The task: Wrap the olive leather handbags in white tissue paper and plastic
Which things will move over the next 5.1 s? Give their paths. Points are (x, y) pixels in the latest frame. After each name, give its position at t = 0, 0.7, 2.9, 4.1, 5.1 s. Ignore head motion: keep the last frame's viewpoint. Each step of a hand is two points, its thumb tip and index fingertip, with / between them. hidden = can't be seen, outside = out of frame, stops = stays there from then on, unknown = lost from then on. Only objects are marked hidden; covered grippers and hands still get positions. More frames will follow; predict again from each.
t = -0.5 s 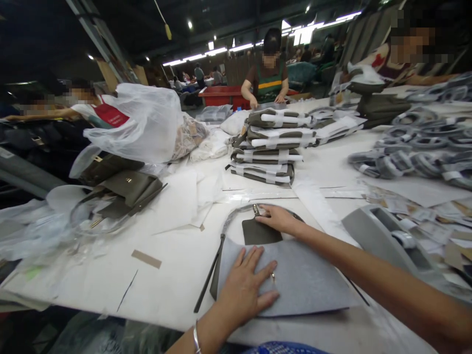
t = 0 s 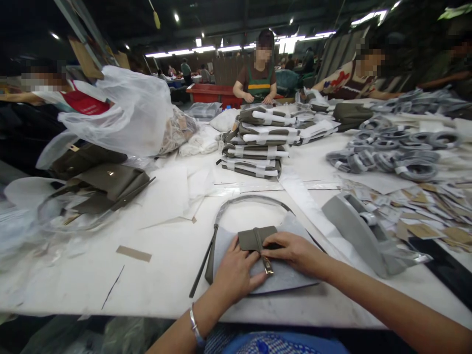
olive handbag with tissue cover: (260, 258) (273, 274) (239, 257) (276, 263) hidden
white rectangular foam pad: hidden hidden (238, 193) (263, 255) (289, 243)
left hand: (270, 274)/(267, 253) (261, 284)/(274, 276) (267, 287)/(274, 277) (255, 291)/(270, 278) unknown
right hand: (273, 256)/(259, 256) (271, 260)/(259, 254) (227, 182)/(219, 178) (275, 274)/(257, 261) unknown

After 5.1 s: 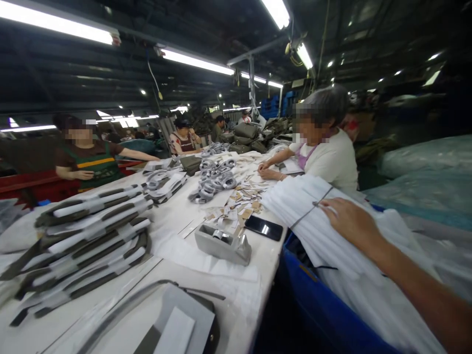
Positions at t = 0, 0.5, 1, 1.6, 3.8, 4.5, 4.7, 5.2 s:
white rectangular foam pad: (176, 332) (176, 332) outside outside outside outside outside outside
long white foam stick: hidden hidden hidden outside (192, 345) outside outside outside

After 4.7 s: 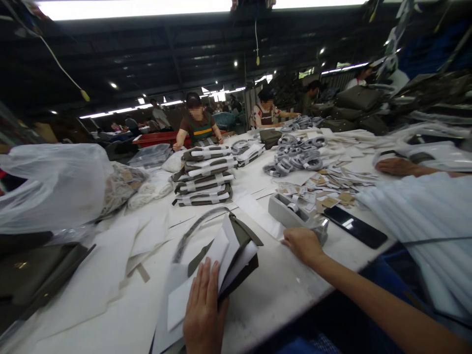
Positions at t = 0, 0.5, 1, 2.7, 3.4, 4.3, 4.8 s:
olive handbag with tissue cover: (210, 273) (207, 273) (206, 273) (226, 273) (228, 283) hidden hidden
white rectangular foam pad: (201, 276) (197, 277) (196, 277) (223, 265) (228, 285) hidden hidden
long white tissue strip: (262, 218) (261, 219) (262, 218) hidden (247, 220) hidden hidden
left hand: (217, 289)/(215, 264) (215, 289)/(211, 265) (214, 290)/(211, 265) (238, 277)/(242, 256) (247, 293)/(251, 275) unknown
right hand: (286, 238)/(289, 242) (282, 232)/(284, 234) (284, 237)/(285, 240) (258, 276)/(250, 270) (231, 230)/(236, 226) unknown

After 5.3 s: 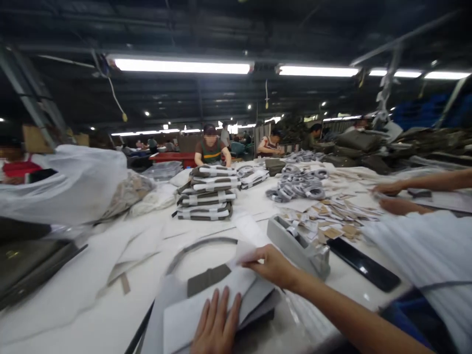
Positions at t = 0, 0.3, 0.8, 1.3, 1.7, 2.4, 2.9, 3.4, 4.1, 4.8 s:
white rectangular foam pad: (210, 308) (211, 307) (212, 308) (213, 309) (212, 314) (215, 309) (217, 305) stops
long white tissue strip: (246, 246) (250, 292) (254, 290) (264, 322) (261, 321) (259, 322) (256, 323) (261, 325) (263, 322) (262, 308)
left hand: (227, 320)/(243, 296) (219, 328)/(240, 297) unknown
right hand: (243, 267)/(237, 265) (260, 305)/(246, 304) (260, 331)/(253, 323) outside/(267, 346) (227, 276)/(222, 268) (241, 273)/(236, 275) (271, 322)/(256, 322) (276, 335)/(263, 332) (284, 345)/(270, 343) outside

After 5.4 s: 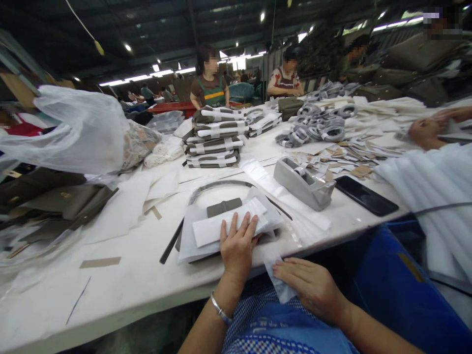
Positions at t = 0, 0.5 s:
short white tissue piece: (280, 279) (264, 224)
right hand: (298, 278)/(275, 274) (274, 218)/(257, 217)

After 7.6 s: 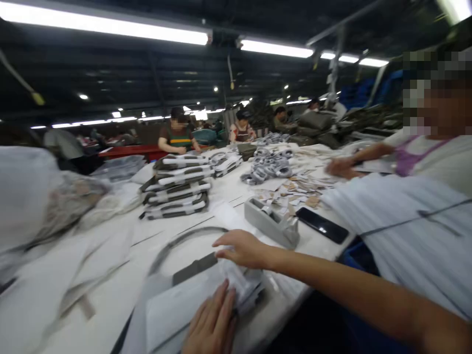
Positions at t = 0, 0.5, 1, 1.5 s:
olive handbag with tissue cover: hidden (193, 285) (189, 282) (173, 269)
white rectangular foam pad: hidden (199, 279) (194, 276) (165, 261)
long white tissue strip: hidden (228, 263) (223, 252) (193, 245)
right hand: (216, 264)/(212, 254) (243, 283)/(223, 285) (211, 334)/(220, 322) (258, 243)/(250, 235)

